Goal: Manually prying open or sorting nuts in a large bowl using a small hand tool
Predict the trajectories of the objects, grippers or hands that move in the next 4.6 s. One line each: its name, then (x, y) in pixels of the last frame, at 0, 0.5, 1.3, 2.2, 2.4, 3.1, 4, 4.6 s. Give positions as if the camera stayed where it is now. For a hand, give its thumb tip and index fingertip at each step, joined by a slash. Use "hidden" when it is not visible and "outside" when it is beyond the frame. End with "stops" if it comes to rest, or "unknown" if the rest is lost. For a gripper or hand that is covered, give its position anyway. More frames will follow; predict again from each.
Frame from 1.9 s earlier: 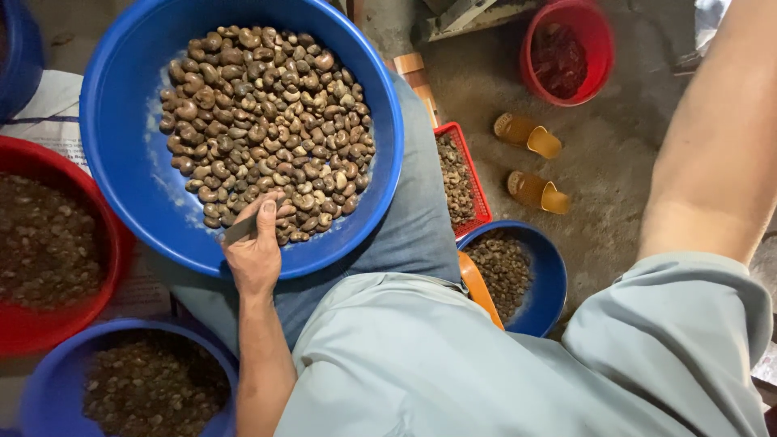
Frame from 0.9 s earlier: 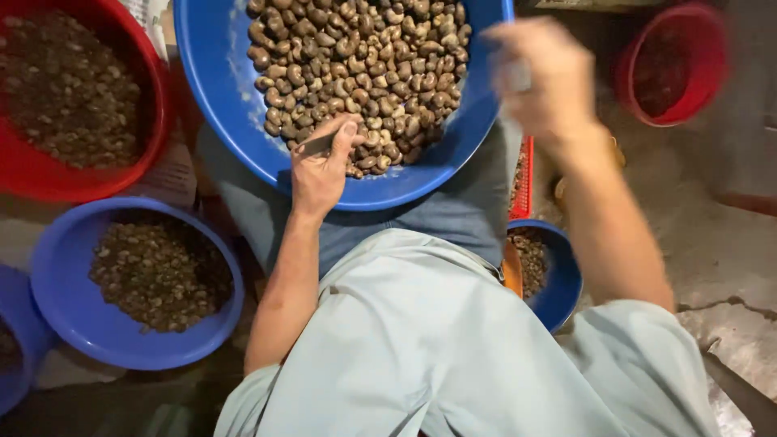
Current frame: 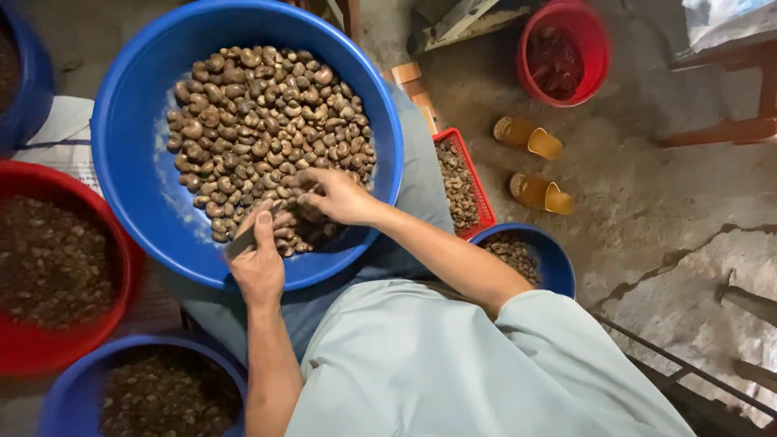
left hand: (262, 214)/(269, 201) (277, 216)/(285, 204) (277, 218)/(283, 206) stops
right hand: (300, 195)/(297, 178) (302, 204)/(296, 187) (300, 213)/(291, 189) (297, 218)/(288, 192) (297, 222)/(290, 196) (295, 217)/(289, 195) (294, 219)/(292, 199) (304, 203)/(290, 210)

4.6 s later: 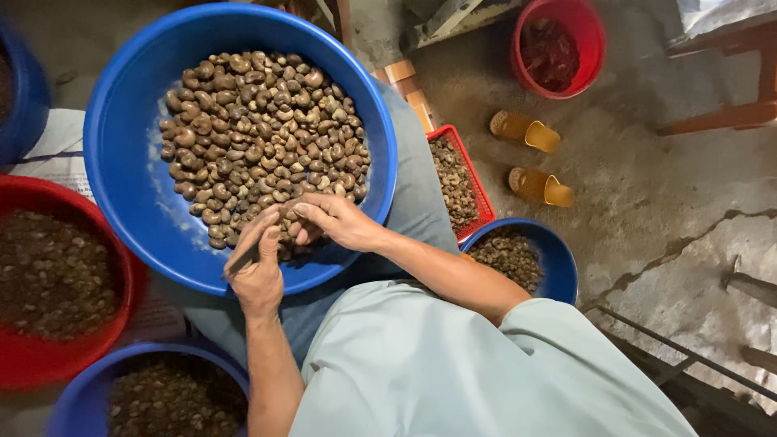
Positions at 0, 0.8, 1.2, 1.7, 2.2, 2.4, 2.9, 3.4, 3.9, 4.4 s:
brown cashew nut: (289, 211) (291, 217) (292, 221) (291, 218) (292, 220) (292, 220) (348, 196) hidden hidden hidden
right hand: (299, 207)/(285, 215) (295, 218)/(284, 214) (294, 220)/(284, 216) (293, 219)/(287, 219) (293, 223)/(288, 221) (294, 223)/(289, 221) (353, 193)/(350, 183) (480, 243)/(489, 243) (463, 189)/(466, 181) (334, 197)/(333, 186)

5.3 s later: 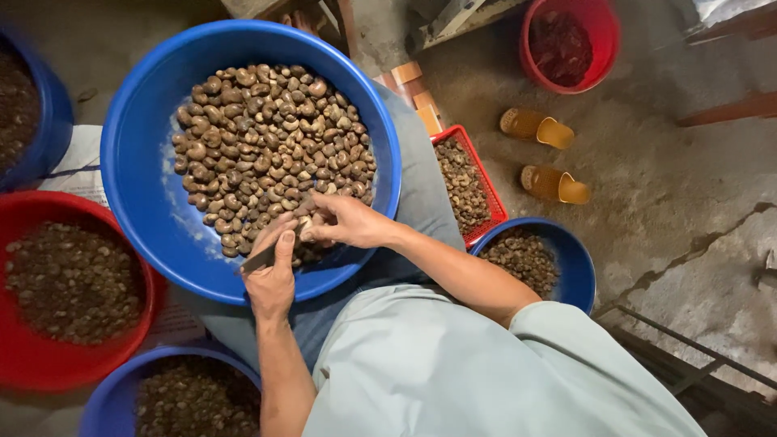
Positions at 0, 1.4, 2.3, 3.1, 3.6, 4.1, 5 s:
left hand: (290, 231)/(295, 222) (290, 234)/(291, 222) (289, 232)/(291, 222) (292, 231)/(291, 221) (294, 234)/(294, 223) (291, 234)/(292, 220) (271, 233)/(275, 223)
right hand: (305, 235)/(309, 224) (308, 236)/(301, 212) (307, 236)/(298, 207) (305, 235)/(298, 208) (308, 237)/(306, 218) (308, 223)/(300, 228) (498, 217)/(505, 228)

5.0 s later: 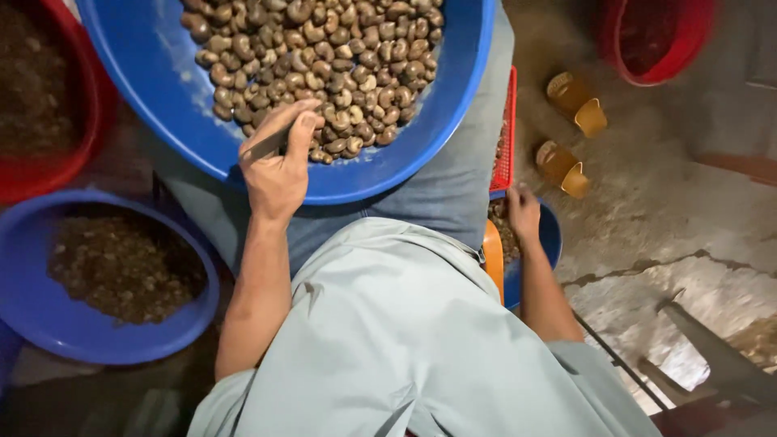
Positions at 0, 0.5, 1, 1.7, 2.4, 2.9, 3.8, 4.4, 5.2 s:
right hand: (514, 182)/(513, 195) (517, 121)/(527, 102) (402, 62)/(401, 52) (340, 108)/(344, 91) (333, 114)/(342, 92) (333, 117)/(340, 92) (336, 115)/(333, 109) (339, 120)/(334, 103) (517, 236)/(526, 234)

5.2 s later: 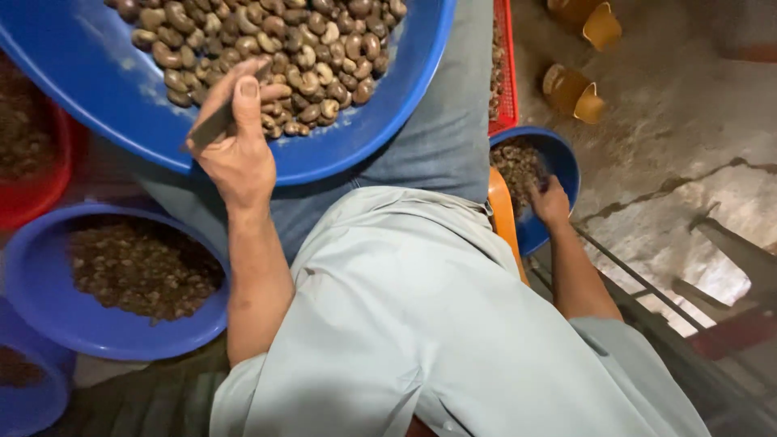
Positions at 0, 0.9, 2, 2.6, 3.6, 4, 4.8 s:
pale cashew nut: hidden hidden (280, 71) (276, 69) (516, 68) hidden hidden
left hand: (248, 93)/(249, 69) (242, 78)/(251, 60) (254, 82)/(259, 69) (255, 85)/(257, 61) (251, 82)/(257, 63) (246, 85)/(253, 62) (241, 77)/(254, 59)
right hand: (530, 179)/(540, 175) (328, 14)/outside (284, 88)/(272, 42) (279, 85)/(264, 43) (515, 67)/(508, 56) (513, 171)/(521, 155) (321, 10)/outside

